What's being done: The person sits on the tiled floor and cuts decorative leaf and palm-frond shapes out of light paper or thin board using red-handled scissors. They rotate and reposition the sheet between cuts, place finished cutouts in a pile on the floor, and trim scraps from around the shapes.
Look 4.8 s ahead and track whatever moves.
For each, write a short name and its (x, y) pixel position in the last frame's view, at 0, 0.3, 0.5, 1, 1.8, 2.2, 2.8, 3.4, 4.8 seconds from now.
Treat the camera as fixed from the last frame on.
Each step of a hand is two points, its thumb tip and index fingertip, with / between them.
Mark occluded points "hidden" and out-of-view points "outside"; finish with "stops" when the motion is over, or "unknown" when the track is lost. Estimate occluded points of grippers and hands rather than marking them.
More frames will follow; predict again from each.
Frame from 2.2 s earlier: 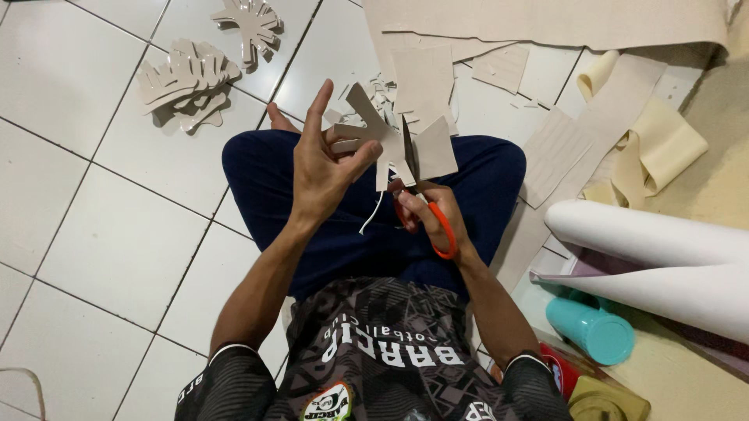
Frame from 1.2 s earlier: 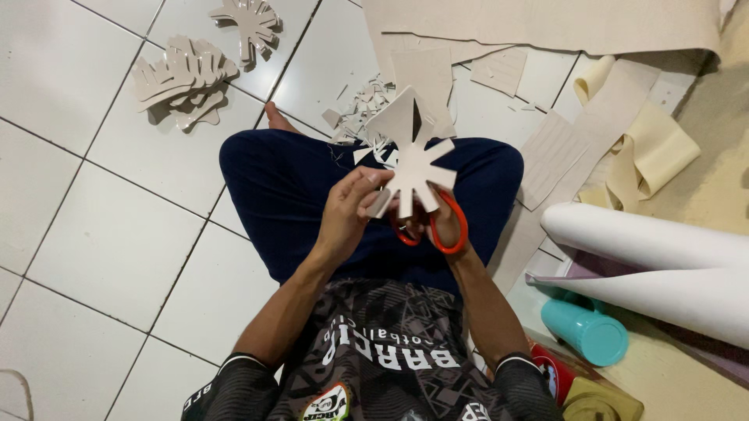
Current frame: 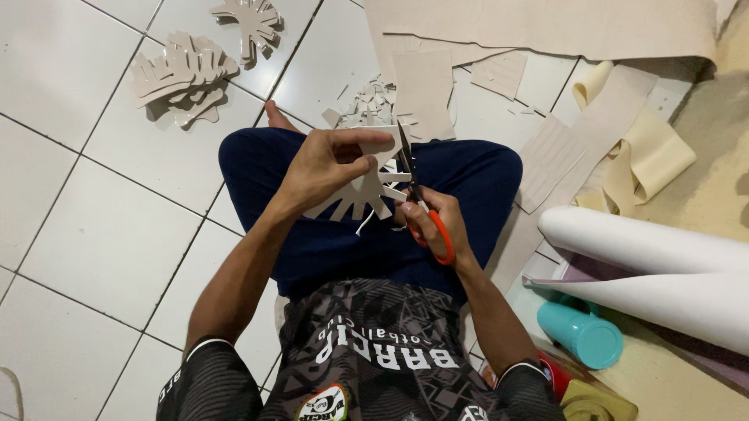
red-handled scissors: (417, 194) (416, 194) (433, 181) (410, 184) (405, 188) (412, 186) (408, 189) (411, 187) (450, 192)
palm-shaped paper cutout: (366, 178) (364, 179) (321, 89) (341, 97) (355, 114) (365, 130) (373, 127) (394, 152) (248, 16)
left hand: (373, 161)/(388, 137) (373, 166)/(387, 142) (310, 86)/(278, 53) (359, 123)/(355, 114) (373, 140)/(370, 131) (381, 153)/(381, 149) (387, 148)/(368, 86) (391, 155)/(390, 123) (234, 5)/(228, 16)
right hand: (407, 202)/(400, 206) (406, 203)/(404, 216) (412, 192)/(416, 190) (401, 191)/(392, 186) (397, 195)/(389, 200) (406, 194)/(396, 207) (404, 197)/(389, 201) (406, 196)/(397, 206) (440, 191)/(437, 203)

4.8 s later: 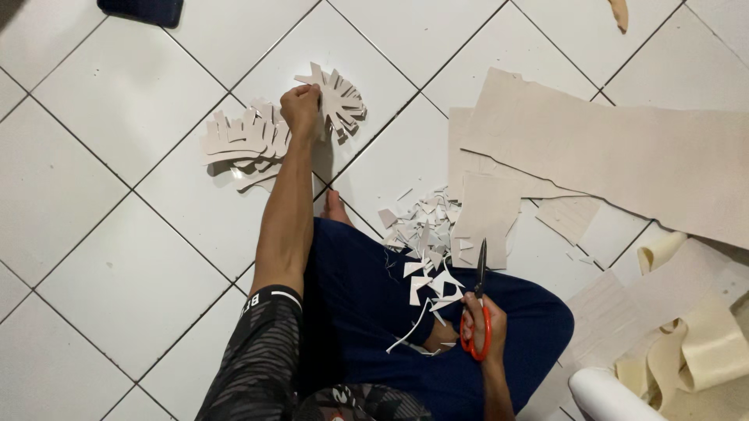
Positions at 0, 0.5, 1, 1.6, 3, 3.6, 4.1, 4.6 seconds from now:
red-handled scissors: (479, 298) (474, 298) (462, 287) (457, 275) (430, 302) (438, 301) (442, 305) (435, 311)
beige paper sheet: (486, 220) (486, 220) (486, 220) (468, 151) (466, 202) (473, 248) (472, 260) (403, 257)
left hand: (318, 70)/(309, 76) (329, 124)/(324, 116) (438, 161)/(446, 134) (437, 159)/(433, 137) (391, 224)/(388, 211) (419, 257)/(416, 225) (421, 289)/(425, 267) (365, 249)/(372, 215)
right hand: (469, 295)/(461, 304) (463, 292)/(457, 302) (454, 280)/(446, 292) (451, 268)/(438, 277) (422, 312)/(405, 293) (436, 295)/(413, 305) (431, 303)/(415, 300) (434, 323)/(409, 314)

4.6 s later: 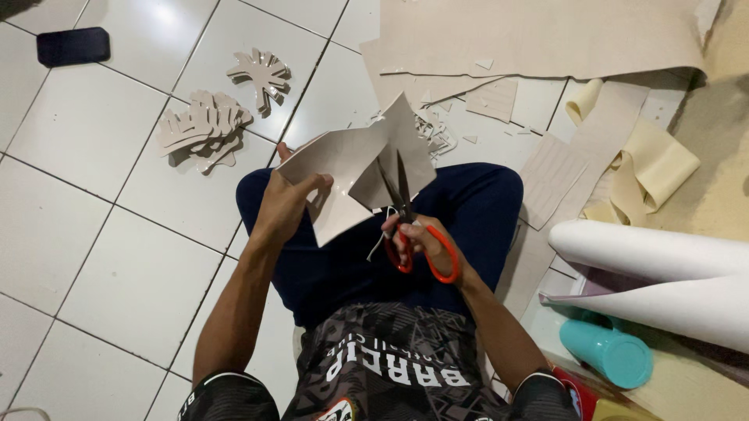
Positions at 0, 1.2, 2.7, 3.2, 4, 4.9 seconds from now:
beige paper sheet: (355, 167) (354, 139) (377, 159) (375, 164) (363, 171) (364, 171)
left hand: (326, 180)/(326, 155) (347, 166)/(343, 151) (362, 180)/(361, 169) (360, 179)/(360, 160) (366, 195)/(357, 182) (354, 180)/(347, 146)
right hand: (409, 225)/(389, 232) (402, 233)/(396, 238) (392, 231)/(382, 228) (398, 231)/(388, 241) (403, 231)/(398, 251) (406, 237)/(398, 238)

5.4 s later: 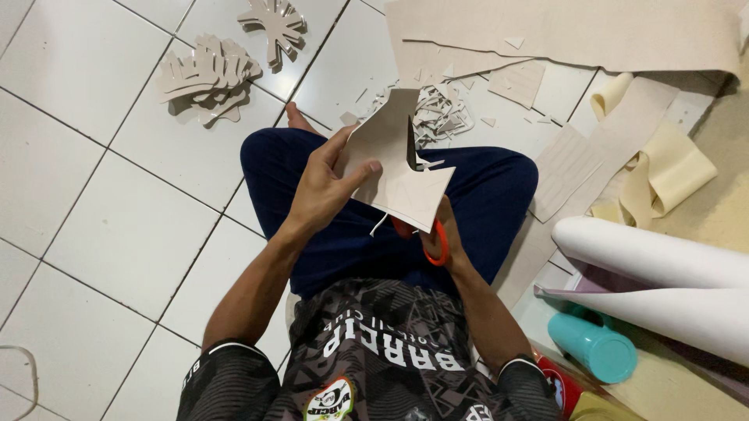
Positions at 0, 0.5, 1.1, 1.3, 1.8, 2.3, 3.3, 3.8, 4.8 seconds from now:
red-handled scissors: (421, 199) (421, 210) (424, 217) (421, 216) (422, 194) (420, 190) (410, 194) (410, 196) (424, 205)
beige paper sheet: (390, 164) (394, 169) (400, 197) (403, 201) (338, 108) (346, 110) (381, 86) (383, 98) (396, 128)
left hand: (378, 167)/(373, 133) (387, 180)/(372, 125) (399, 175)/(385, 119) (403, 174)/(390, 127) (378, 133)/(379, 124) (393, 149)/(393, 141) (392, 156)/(379, 105) (386, 146)/(375, 106) (392, 117)/(391, 87)
right hand: (410, 213)/(405, 203) (409, 209)/(402, 219) (413, 213)/(405, 216) (428, 213)/(411, 212) (412, 195)/(400, 193) (412, 191)/(407, 207) (398, 197)/(391, 199) (397, 201)/(395, 209) (411, 208)/(400, 213)

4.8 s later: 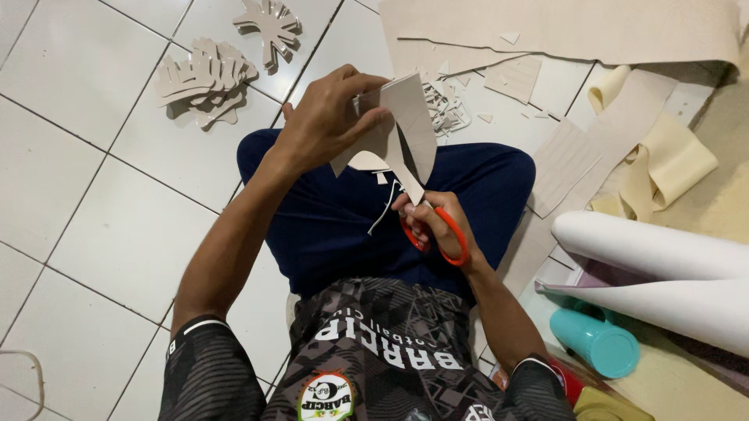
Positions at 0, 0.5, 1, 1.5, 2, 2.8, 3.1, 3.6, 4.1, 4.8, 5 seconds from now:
red-handled scissors: (423, 202) (424, 189) (430, 188) (465, 155) (447, 166) (401, 188) (403, 188) (411, 192) (412, 193) (415, 195) (421, 193)
beige paper sheet: (392, 126) (379, 160) (398, 166) (386, 174) (382, 109) (369, 82) (370, 82) (389, 121) (380, 131) (380, 140) (380, 144)
left hand: (388, 115)/(385, 85) (363, 144)/(352, 135) (377, 170)/(366, 167) (373, 160)/(374, 136) (394, 151)/(380, 136) (373, 140)/(356, 101) (379, 145)/(362, 104) (376, 154)/(374, 136) (377, 162)/(371, 148) (357, 131)/(361, 108) (355, 144)/(351, 131)
right hand: (409, 206)/(398, 211) (420, 195)/(404, 202) (432, 202)/(408, 206) (445, 167)/(439, 163) (410, 163)/(422, 154) (391, 195)/(385, 194) (390, 195)/(390, 202) (396, 194)/(381, 182) (404, 202)/(389, 202) (413, 210)/(394, 211) (419, 209)/(397, 208)

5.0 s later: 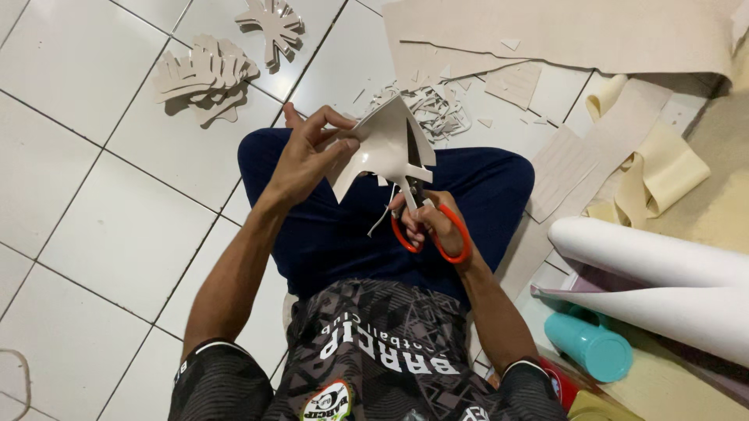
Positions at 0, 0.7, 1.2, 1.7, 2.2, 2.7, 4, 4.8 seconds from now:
red-handled scissors: (420, 195) (419, 185) (420, 185) (450, 160) (442, 158) (398, 194) (410, 192) (414, 197)
beige paper sheet: (380, 146) (388, 170) (392, 167) (392, 141) (388, 89) (370, 89) (394, 126) (384, 134)
left hand: (355, 145)/(352, 132) (371, 185)/(361, 185) (373, 181)/(363, 179) (365, 120)/(361, 88) (382, 140)/(379, 116) (362, 144)/(360, 94) (370, 156)/(370, 128) (359, 141)/(358, 126)
right hand: (418, 212)/(396, 210) (409, 198)/(404, 204) (411, 196)/(401, 205) (418, 168)/(424, 159) (411, 162)/(419, 149) (392, 204)/(384, 197) (396, 199)/(384, 196) (410, 204)/(392, 210)

